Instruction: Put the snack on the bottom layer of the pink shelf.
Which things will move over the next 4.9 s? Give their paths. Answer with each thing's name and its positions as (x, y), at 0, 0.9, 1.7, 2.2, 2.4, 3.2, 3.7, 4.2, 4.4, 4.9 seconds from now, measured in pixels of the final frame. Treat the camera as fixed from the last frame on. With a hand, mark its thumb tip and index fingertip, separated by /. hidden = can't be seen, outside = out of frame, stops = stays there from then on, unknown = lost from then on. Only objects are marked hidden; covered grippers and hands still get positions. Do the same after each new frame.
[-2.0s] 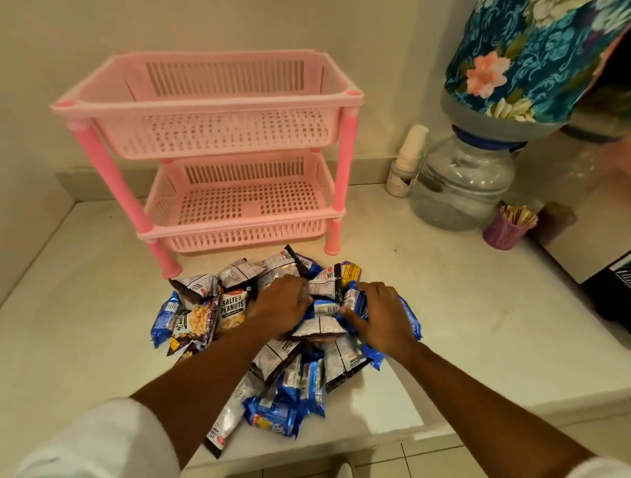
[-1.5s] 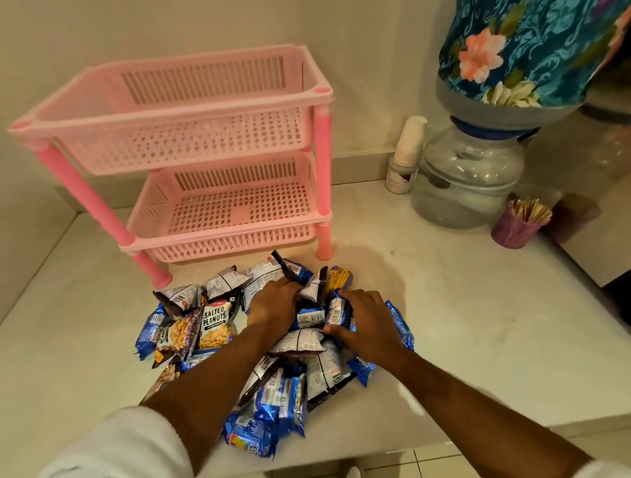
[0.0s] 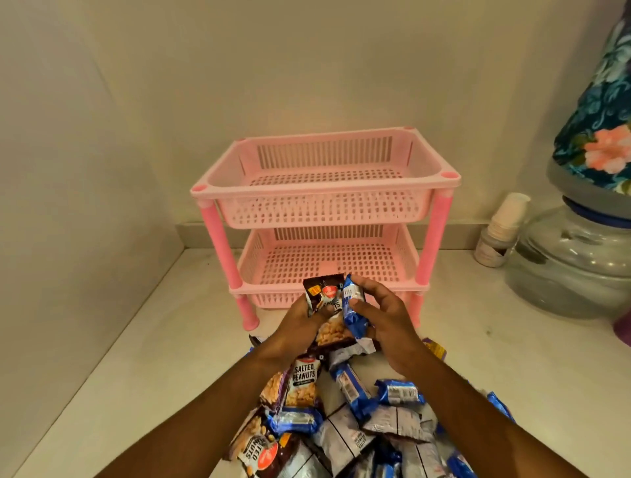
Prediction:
salted peanuts packet: (326, 310) (286, 273) (287, 281) (279, 278) stops
blue biscuit packet: (353, 306) (311, 271) (302, 277) stops
salted peanuts packet: (353, 351) (353, 351) (353, 351) (353, 351) (353, 351) (369, 333) (372, 320) (362, 281) (345, 264) (342, 266)
blue biscuit packet: (384, 339) (384, 339) (384, 339) (384, 339) (384, 339) (381, 334) (397, 318) (391, 282) (385, 259) (358, 263)
left hand: (336, 303)/(341, 288) (277, 270)/(260, 257) (285, 285)/(291, 272) (290, 269)/(294, 263) (306, 281)/(310, 283) (359, 347)/(357, 320) (363, 310)/(363, 300) (374, 275)/(356, 262) (348, 251)/(336, 247) (348, 260)/(331, 233)
right hand: (350, 302)/(351, 280) (300, 279)/(318, 280) (295, 281)/(317, 283) (313, 258)/(319, 260) (341, 270)/(340, 272) (376, 349)/(380, 330) (402, 324)/(399, 308) (384, 276)/(387, 274) (383, 250)/(380, 251) (357, 255)/(362, 260)

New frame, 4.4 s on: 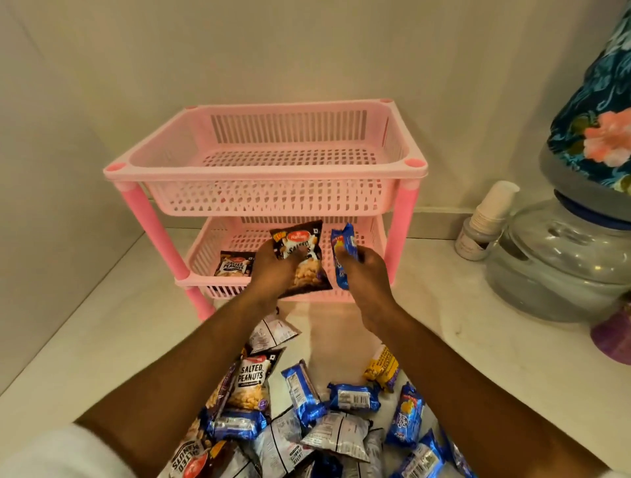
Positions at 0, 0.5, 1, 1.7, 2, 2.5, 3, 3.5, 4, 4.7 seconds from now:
salted peanuts packet: (301, 258) (306, 256) (304, 267) (294, 266) (292, 265) stops
blue biscuit packet: (344, 255) (322, 255) (325, 264) (317, 268) stops
purple-edged salted peanuts packet: (270, 332) (270, 332) (270, 332) (270, 332) (270, 332) (280, 333) (291, 334) (313, 326) (324, 277) (353, 254)
yellow snack packet: (383, 367) (383, 367) (383, 367) (383, 367) (383, 367) (383, 367) (373, 353) (362, 336) (359, 304) (367, 295)
left hand: (303, 245)/(293, 238) (311, 251)/(296, 219) (308, 283)/(313, 254) (298, 276)/(305, 249) (312, 261)/(316, 250) (302, 348)/(289, 326) (281, 348)/(287, 329) (310, 314)/(301, 304) (319, 277)/(308, 267) (352, 263)/(356, 247)
right hand: (341, 245)/(339, 246) (322, 246)/(327, 250) (323, 261)/(329, 257) (313, 263)/(330, 261) (327, 258)/(333, 247) (362, 354)/(368, 332) (371, 374)/(376, 362) (349, 340)/(368, 326) (364, 284)/(370, 284) (374, 285)/(378, 279)

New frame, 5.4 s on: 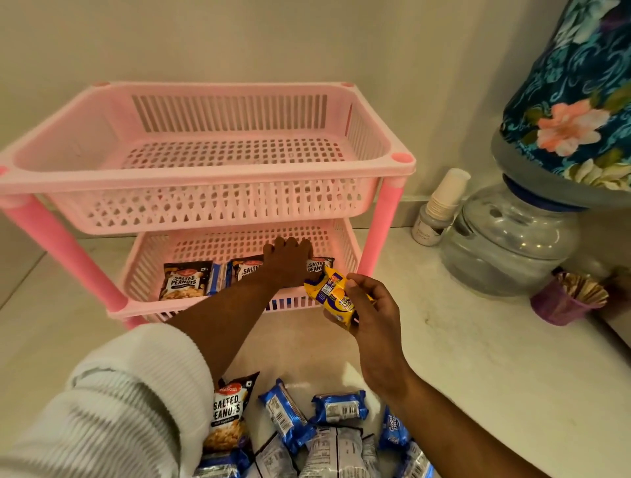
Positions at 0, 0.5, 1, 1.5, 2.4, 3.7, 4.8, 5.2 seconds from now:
yellow snack packet: (334, 295) (305, 242) (307, 230) (311, 226) (316, 226) stops
blue biscuit packet: (285, 415) (285, 415) (285, 415) (285, 415) (285, 415) (296, 380) (249, 234) (257, 235)
blue biscuit packet: (339, 408) (339, 408) (339, 408) (339, 408) (339, 408) (330, 374) (285, 232) (284, 233)
left hand: (311, 275)/(307, 255) (274, 251)/(268, 239) (262, 255)/(256, 254) (258, 256)/(257, 257) (254, 261)/(255, 259) (307, 397)/(291, 358) (255, 244)/(255, 218) unknown
right hand: (348, 284)/(348, 277) (304, 235)/(318, 236) (307, 233)/(310, 222) (300, 233)/(321, 220) (311, 242)/(317, 225) (329, 392)/(332, 361) (273, 251)/(292, 231) unknown

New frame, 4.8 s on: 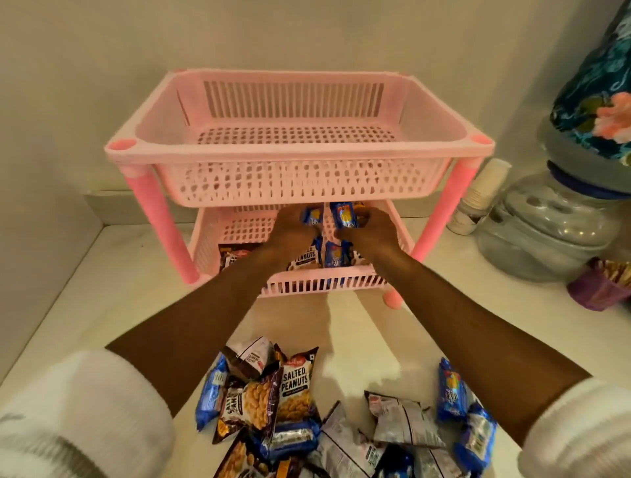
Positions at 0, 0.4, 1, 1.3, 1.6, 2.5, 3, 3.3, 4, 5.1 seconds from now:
blue biscuit packet: (343, 216) (337, 218) (331, 220) (336, 220) (344, 220) stops
purple-edged salted peanuts packet: (404, 420) (404, 420) (404, 420) (404, 420) (404, 420) (404, 420) (404, 420) (408, 403) (392, 370) (267, 235)
blue biscuit packet: (452, 389) (452, 389) (452, 389) (452, 389) (452, 389) (452, 389) (450, 389) (441, 373) (421, 359) (319, 232)

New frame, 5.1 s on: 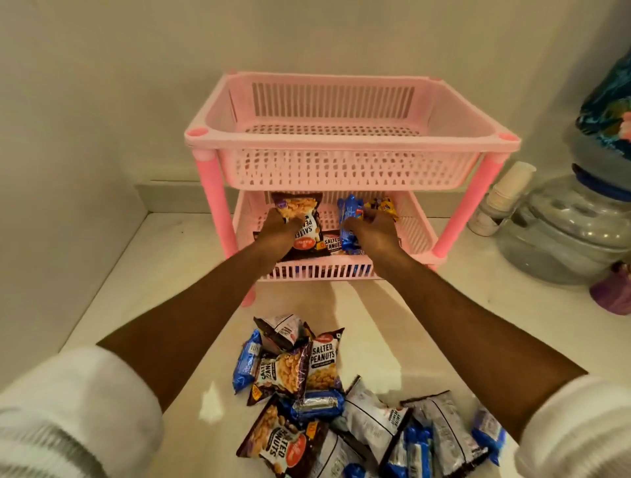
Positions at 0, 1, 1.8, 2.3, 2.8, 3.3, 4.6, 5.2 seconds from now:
blue biscuit packet: (350, 221) (323, 215) stops
salted peanuts packet: (447, 430) (447, 430) (447, 430) (447, 430) (447, 430) (447, 430) (442, 409) (391, 309)
salted peanuts packet: (373, 418) (373, 418) (373, 418) (373, 418) (373, 418) (373, 418) (377, 395) (351, 379)
left hand: (301, 214)/(295, 207) (301, 211)/(290, 207) (309, 230)/(304, 202) (306, 228)/(302, 201) (315, 235)/(319, 222) (365, 311)/(373, 305) (388, 404)/(387, 387) (350, 364)/(345, 323)
right hand: (343, 221)/(352, 215) (314, 213)/(331, 195) (320, 222)/(333, 205) (318, 221)/(331, 205) (352, 240)/(351, 242) (400, 308)/(399, 307) (449, 418)/(439, 387) (407, 313)/(404, 301)

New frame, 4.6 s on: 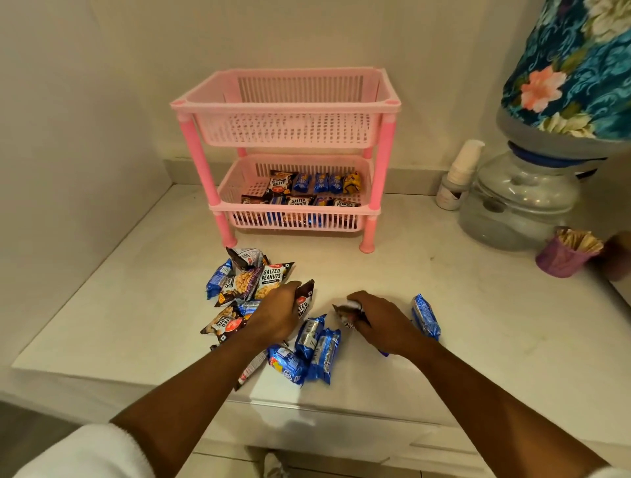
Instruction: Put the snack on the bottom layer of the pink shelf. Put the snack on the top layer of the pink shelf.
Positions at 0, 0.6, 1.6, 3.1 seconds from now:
salted peanuts packet: (349, 314) (314, 235) (255, 182) (238, 176)
salted peanuts packet: (301, 300) (276, 280) (242, 239) (268, 229)
left hand: (299, 298)/(304, 290) (270, 262)/(272, 237) (237, 221)/(241, 218) (258, 203)/(262, 205)
right hand: (348, 316)/(348, 299) (319, 235)/(324, 230) (259, 180)/(257, 171) (255, 221)/(269, 207)

